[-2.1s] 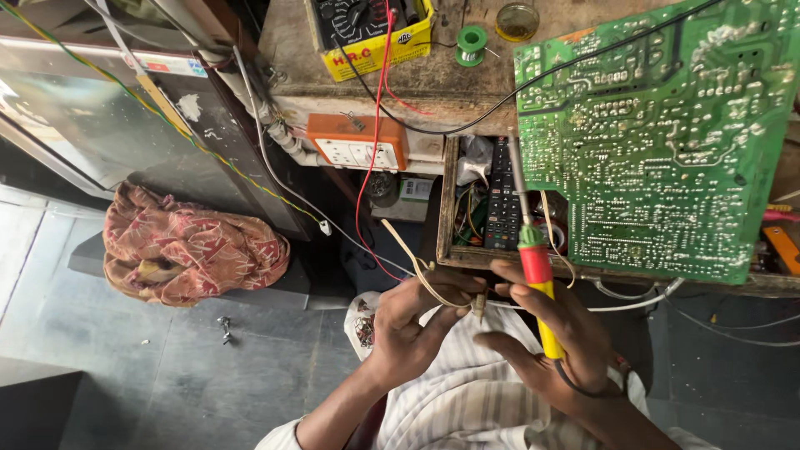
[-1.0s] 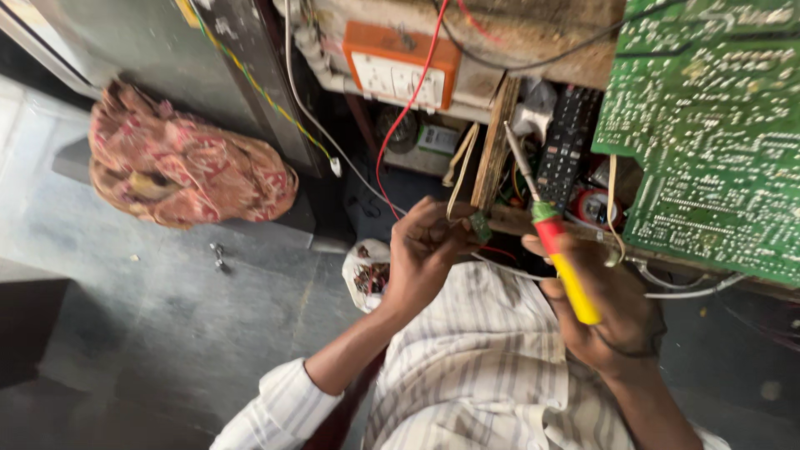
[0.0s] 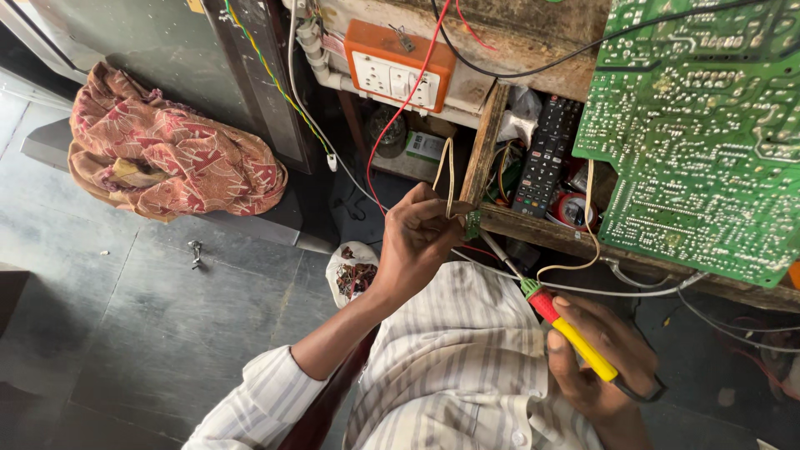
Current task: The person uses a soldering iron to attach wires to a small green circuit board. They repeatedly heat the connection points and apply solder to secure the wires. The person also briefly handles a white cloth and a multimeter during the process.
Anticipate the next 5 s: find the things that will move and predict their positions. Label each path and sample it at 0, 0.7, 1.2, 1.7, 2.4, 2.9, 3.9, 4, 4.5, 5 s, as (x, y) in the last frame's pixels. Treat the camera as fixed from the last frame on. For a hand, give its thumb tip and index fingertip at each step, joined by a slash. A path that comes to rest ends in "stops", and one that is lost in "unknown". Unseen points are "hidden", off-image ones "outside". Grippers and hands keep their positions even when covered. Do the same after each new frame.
short cream wire: (449, 162) (455, 159) (459, 158) (463, 159) (471, 155) (471, 151) (474, 149) (474, 149) (472, 148) (467, 163)

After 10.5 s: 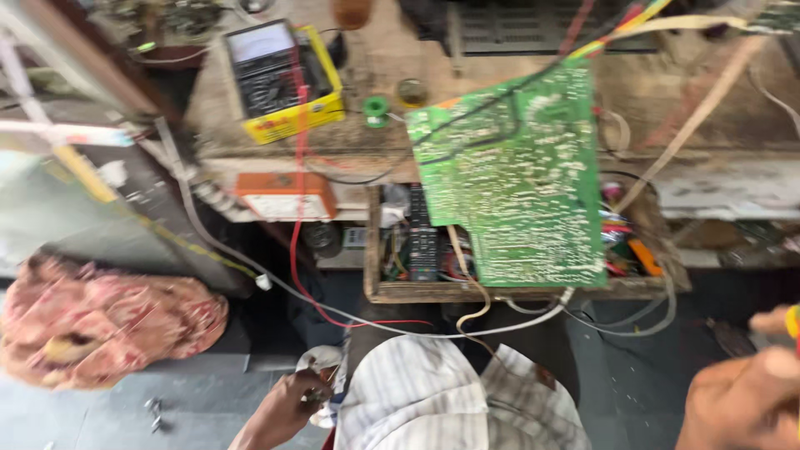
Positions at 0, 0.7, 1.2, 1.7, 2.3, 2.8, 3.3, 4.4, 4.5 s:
yellow and red soldering iron: (792, 321) (433, 79) (420, 91) (436, 338) (426, 339) stops
small green circuit board: (312, 396) (327, 356) (366, 290) (373, 286) stops
left hand: (322, 403)/(330, 388) (326, 368)/(324, 357) (368, 297)/(363, 284) (370, 293)/(364, 273) (364, 295)/(359, 283) stops
right hand: (735, 341)/(790, 327) (418, 81)/(432, 71) (410, 110)/(417, 88) (439, 352)/(438, 324) (431, 357)/(428, 329) stops

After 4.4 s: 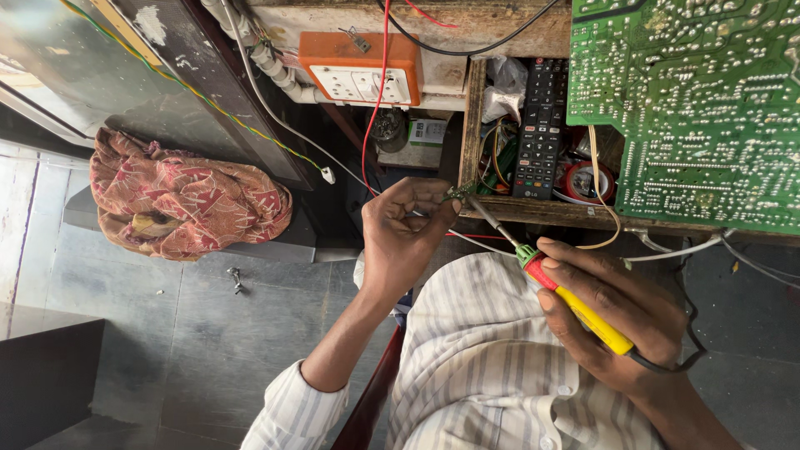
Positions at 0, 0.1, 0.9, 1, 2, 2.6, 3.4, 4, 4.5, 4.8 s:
yellow and red soldering iron: (541, 270) (542, 271) (584, 286) (612, 292) (668, 314) (649, 296) (673, 351) (696, 349) outside outside
small green circuit board: (459, 191) (460, 192) (461, 195) (460, 197) (519, 237) (472, 185) (498, 179) stops
small green circuit board: hidden hidden hidden hidden hidden hidden (633, 314) (647, 337) (665, 365) (665, 358)
long cream wire: (618, 228) (618, 228) (618, 228) (618, 228) (618, 228) (618, 228) (618, 228) (618, 228) (609, 250) (619, 250)
left hand: (455, 205)/(450, 188) (456, 205)/(449, 189) (452, 208)/(449, 189) (452, 210)/(448, 193) (510, 233)/(511, 219) (463, 199)/(462, 170) (538, 294)/(550, 282) (617, 338)/(644, 293) (655, 363)/(671, 343) (640, 390)/(656, 341)
right hand: (542, 292)/(550, 260) (543, 293)/(551, 261) (589, 314)/(608, 281) (620, 324)/(646, 287) (579, 323)/(648, 329) (576, 311)/(625, 309) (650, 354)/(653, 324) (670, 344)/(669, 316) (682, 383)/(786, 425) (687, 365)/outside

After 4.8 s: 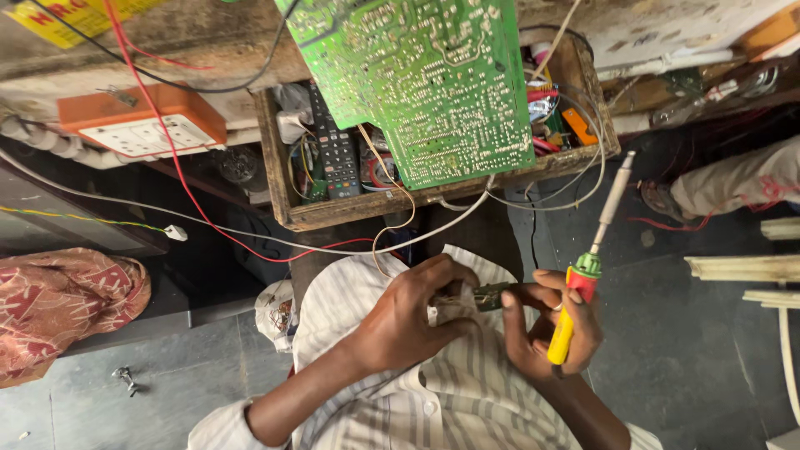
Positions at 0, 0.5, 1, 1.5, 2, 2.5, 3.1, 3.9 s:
yellow and red soldering iron: (584, 278) (540, 258) (437, 232) (410, 243) (408, 241) (405, 245) (407, 246) (474, 237)
small green circuit board: (492, 296) (445, 295) (307, 215) (308, 208) (312, 207) (311, 208) (308, 209) (402, 274)
long cream wire: (405, 222) (382, 231) (377, 229) (361, 231) (362, 231) (363, 232) (363, 233) (374, 234)
left hand: (474, 330)/(472, 285) (422, 298)/(418, 288) (288, 221)/(291, 215) (285, 215)/(285, 213) (291, 218)/(290, 217) (290, 217)/(288, 218) (285, 214)/(285, 216) (360, 286)/(366, 277)
right hand: (509, 296)/(574, 293) (468, 284)/(528, 276) (439, 270)/(449, 216) (420, 259)/(424, 229) (416, 256)/(420, 225) (412, 258)/(416, 233) (414, 259)/(416, 229) (429, 285)/(467, 260)

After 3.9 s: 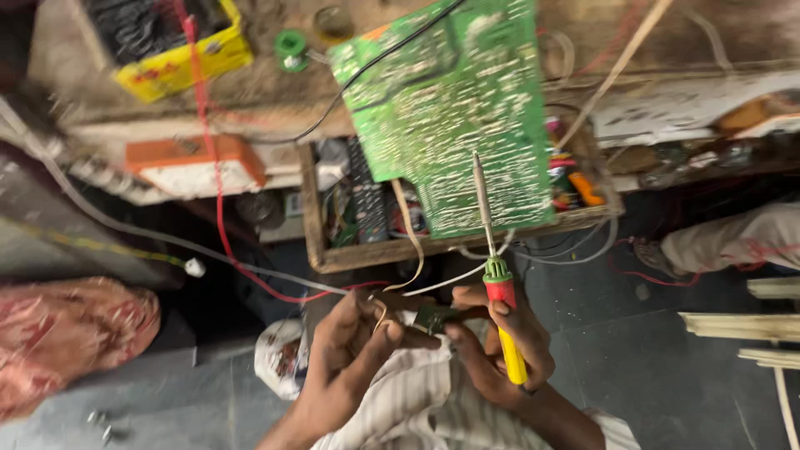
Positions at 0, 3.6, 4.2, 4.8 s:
yellow and red soldering iron: (500, 285) hidden hidden (418, 266)
small green circuit board: (431, 318) hidden hidden (357, 299)
long cream wire: (410, 279) (370, 264) (359, 269) (384, 275)
left hand: (391, 328)/(396, 319) (349, 228)/(346, 217) (312, 214)/(308, 210) (321, 329)/(318, 324)
right hand: (453, 330)/(496, 307) (589, 264)/(620, 261) (558, 276)/(588, 276) (379, 303)/(394, 282)

